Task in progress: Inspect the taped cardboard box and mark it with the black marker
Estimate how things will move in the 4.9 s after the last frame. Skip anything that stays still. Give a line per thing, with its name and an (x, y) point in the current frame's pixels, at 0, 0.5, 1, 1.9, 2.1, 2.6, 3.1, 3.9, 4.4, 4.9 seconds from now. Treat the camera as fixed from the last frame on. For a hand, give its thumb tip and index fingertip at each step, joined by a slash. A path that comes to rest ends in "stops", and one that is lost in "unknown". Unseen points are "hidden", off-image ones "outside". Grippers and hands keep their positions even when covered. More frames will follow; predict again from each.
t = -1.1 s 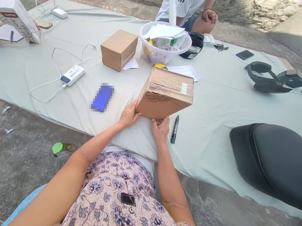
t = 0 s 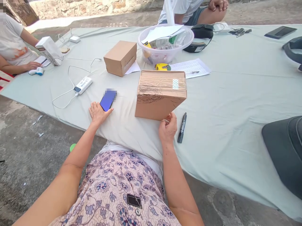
taped cardboard box with black scribbles: (160, 95) (161, 95) (154, 93) (154, 93) (154, 93) (154, 93) (154, 93) (154, 93) (154, 93) (151, 91)
smartphone with blue-purple screen: (108, 100) (108, 100) (108, 103) (137, 110) (136, 112) (136, 112) (129, 110) (108, 101) (105, 104) (102, 106)
left hand: (111, 109)/(99, 103) (110, 108)/(101, 103) (112, 113)/(101, 108) (126, 131)/(128, 113) (113, 130)/(128, 114) (111, 131)/(126, 115) (140, 134)/(122, 113) (114, 115)/(101, 105) (111, 114)/(97, 103) (146, 95)/(145, 80)
right hand: (163, 121)/(168, 111) (160, 122)/(166, 110) (166, 120)/(178, 112) (138, 139)/(146, 119) (134, 137)/(146, 118) (134, 135)/(146, 121) (132, 140)/(137, 118) (139, 138)/(139, 126) (163, 131)/(166, 124) (157, 126)/(164, 115)

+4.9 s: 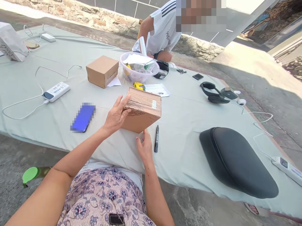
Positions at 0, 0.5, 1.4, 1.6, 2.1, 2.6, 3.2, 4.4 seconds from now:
taped cardboard box with black scribbles: (141, 110) (141, 122) (138, 122) (139, 124) (133, 122) (139, 119) (132, 120) (134, 120)
left hand: (132, 111)/(130, 97) (117, 124)/(118, 120) (131, 122)/(122, 111) (129, 121)/(121, 110) (122, 121)/(122, 111) (129, 135)/(129, 120) (125, 135)/(127, 121) (119, 127)/(117, 116)
right hand: (138, 137)/(143, 127) (150, 133)/(155, 126) (151, 130)/(151, 127) (155, 135)/(152, 129) (137, 142)/(136, 137) (133, 142)/(130, 134) (147, 137)/(146, 134) (140, 138)/(142, 131)

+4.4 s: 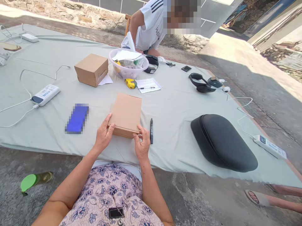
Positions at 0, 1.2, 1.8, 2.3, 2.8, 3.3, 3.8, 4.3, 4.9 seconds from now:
taped cardboard box with black scribbles: (126, 115) (128, 114) (125, 113) (121, 112) (121, 112) (124, 113) (132, 121) (127, 124) (121, 121)
left hand: (114, 123)/(111, 113) (111, 124)/(111, 114) (114, 125)/(112, 113) (117, 128)/(107, 114) (108, 124)/(97, 115) (120, 133)/(103, 113) (118, 141)/(111, 120) (111, 139)/(104, 115) (102, 131)/(97, 112)
right hand: (135, 133)/(137, 126) (134, 134)/(138, 124) (129, 137)/(130, 130) (132, 136)/(131, 128) (129, 137)/(129, 133) (125, 139)/(123, 135) (123, 137)/(139, 122) (147, 130)/(149, 124) (147, 133)/(146, 127)

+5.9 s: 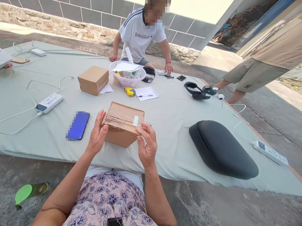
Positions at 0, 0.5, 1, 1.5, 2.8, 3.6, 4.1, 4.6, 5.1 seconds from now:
taped cardboard box with black scribbles: (123, 124) (119, 120) (116, 119) (127, 122) (125, 129) (125, 125) (123, 130) (122, 137) (124, 130)
left hand: (106, 125)/(103, 111) (103, 120)/(100, 108) (94, 120)/(95, 110) (104, 122)/(104, 119) (103, 133)/(102, 123) (117, 132)/(103, 117) (113, 140)/(99, 125) (103, 143)/(95, 130) (103, 130)/(100, 120)
right hand: (139, 136)/(137, 129) (129, 140)/(132, 130) (135, 140)/(136, 132) (142, 131)/(143, 126) (143, 147)/(148, 137) (134, 136)/(146, 128) (133, 145)/(147, 135) (141, 153)/(150, 140) (141, 146)/(149, 131)

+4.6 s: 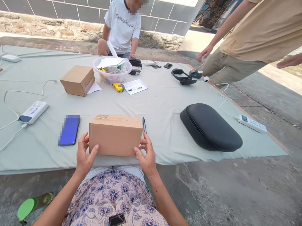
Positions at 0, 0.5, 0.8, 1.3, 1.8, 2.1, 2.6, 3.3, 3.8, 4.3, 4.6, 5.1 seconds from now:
taped cardboard box with black scribbles: (116, 135) (115, 128) (117, 119) (117, 118) (117, 131) (117, 128) (118, 128) (119, 129) (118, 126) (119, 130) (120, 128) (118, 121)
left hand: (96, 144)/(87, 133) (94, 132)/(91, 122) (100, 121)/(96, 114) (113, 122)/(95, 108) (111, 142)/(92, 127) (111, 137)/(92, 123) (109, 137)/(93, 123) (111, 138)/(102, 130) (116, 135)/(105, 124) (114, 145)/(103, 130) (115, 144)/(101, 127) (105, 123)/(104, 118)
right hand: (136, 147)/(143, 133) (134, 141)/(141, 124) (130, 122)/(136, 116) (129, 122)/(136, 117) (129, 142)/(139, 132) (129, 137)/(139, 128) (130, 137)/(139, 128) (132, 134)/(139, 128) (123, 136)/(136, 121) (136, 142)/(143, 128) (138, 139)/(143, 127) (113, 154)/(118, 135)

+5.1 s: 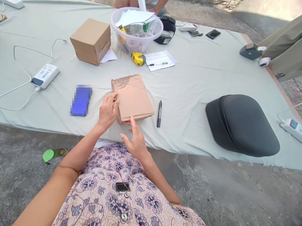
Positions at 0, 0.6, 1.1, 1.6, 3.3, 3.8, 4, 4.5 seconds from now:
taped cardboard box with black scribbles: (133, 99) (136, 100) (133, 99) (134, 95) (127, 93) stops
left hand: (118, 99)/(117, 93) (127, 115)/(125, 103) (119, 113)/(119, 102) (114, 107)/(114, 98) (109, 107)/(111, 104) unknown
right hand: (123, 133)/(131, 114) (129, 127)/(129, 113) (148, 124)/(155, 113) (134, 110)/(137, 105) (140, 117)/(140, 111) (139, 117)/(138, 114) (139, 118)/(138, 115) (143, 118)/(144, 114)

